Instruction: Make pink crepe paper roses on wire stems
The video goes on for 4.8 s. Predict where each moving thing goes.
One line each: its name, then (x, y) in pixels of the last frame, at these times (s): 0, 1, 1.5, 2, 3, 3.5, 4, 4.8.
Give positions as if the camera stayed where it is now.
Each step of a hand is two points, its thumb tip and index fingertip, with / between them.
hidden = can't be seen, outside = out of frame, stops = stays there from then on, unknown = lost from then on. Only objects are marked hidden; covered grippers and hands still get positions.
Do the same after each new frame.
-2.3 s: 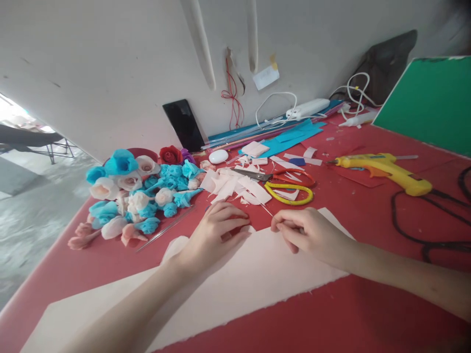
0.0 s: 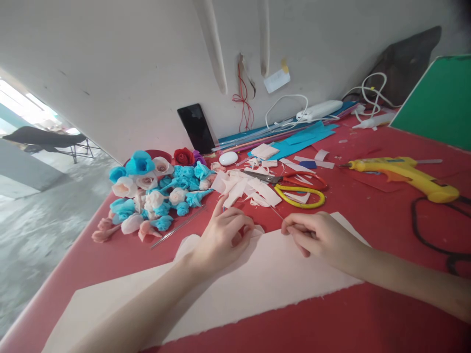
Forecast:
pink crepe paper petal: (258, 229) (243, 209) (249, 208) (241, 211) (241, 203) (224, 191) (221, 179) (240, 202)
thin wire stem: (280, 216) hidden hidden hidden hidden hidden hidden (283, 236)
left hand: (253, 232)/(254, 233) (235, 204)/(239, 202) (232, 208)/(249, 200) (239, 208)/(247, 211) (236, 198)/(248, 205) (222, 187)/(218, 199) (209, 180)/(210, 187) (235, 199)/(241, 201)
right hand: (290, 230)/(287, 240) (286, 226)/(278, 232) (276, 235)/(266, 252) (282, 238)/(275, 255) (236, 225)/(247, 234) (243, 211)/(251, 219) (235, 176)/(242, 183) (246, 206)/(257, 229)

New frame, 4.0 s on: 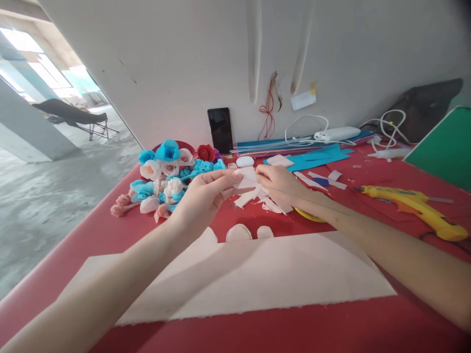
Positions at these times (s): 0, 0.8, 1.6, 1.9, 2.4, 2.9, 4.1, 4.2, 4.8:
pink crepe paper petal: (246, 177) (265, 199) (271, 205) (270, 205) (273, 206) (273, 208) (272, 221) stops
thin wire stem: hidden (303, 235) (309, 252) (308, 251) (308, 248) (310, 247) (314, 256) stops
left hand: (243, 174)/(242, 180) (263, 195)/(267, 198) (277, 208)/(277, 229) (278, 205)/(286, 227) (277, 207)/(293, 208) (275, 206)/(284, 226) (276, 207)/(278, 222) (276, 209)/(279, 222) (276, 206)/(277, 211)
right hand: (256, 178)/(260, 185) (272, 203)/(277, 226) (280, 220)/(280, 239) (285, 213)/(286, 237) (287, 209)/(288, 232) (287, 212)/(292, 236) (284, 225)/(287, 240) (284, 225)/(290, 242) (286, 228)/(295, 245)

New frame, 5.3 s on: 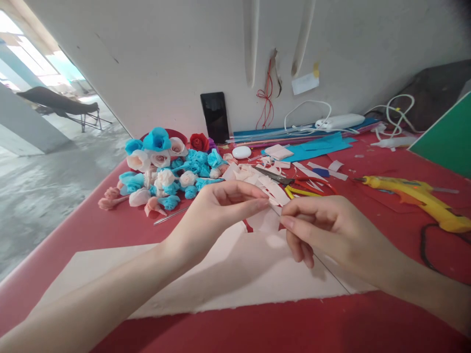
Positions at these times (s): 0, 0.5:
right hand: (279, 222)/(291, 241) (280, 204)/(291, 238)

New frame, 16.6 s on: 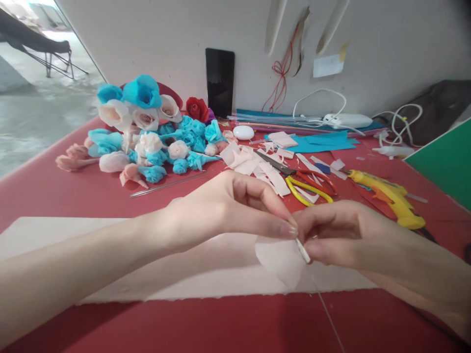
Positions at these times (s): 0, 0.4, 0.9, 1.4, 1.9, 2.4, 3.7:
pink crepe paper petal: (281, 258) (278, 257) (276, 251) (274, 243) (275, 244) (275, 243) (302, 189)
thin wire stem: (319, 292) (309, 290) (303, 282) (295, 263) (299, 261) (298, 262) (296, 237)
left hand: (297, 235)/(294, 236) (293, 233)/(288, 233) (292, 227)/(283, 227) (292, 221)/(279, 224) (291, 223)/(281, 225) (291, 220)/(282, 225) (301, 229)/(304, 225)
right hand: (290, 250)/(293, 252) (286, 249)/(288, 246) (285, 242)/(284, 243) (287, 238)/(291, 245) (287, 235)/(290, 242) (287, 234)/(289, 242) (313, 198)/(314, 208)

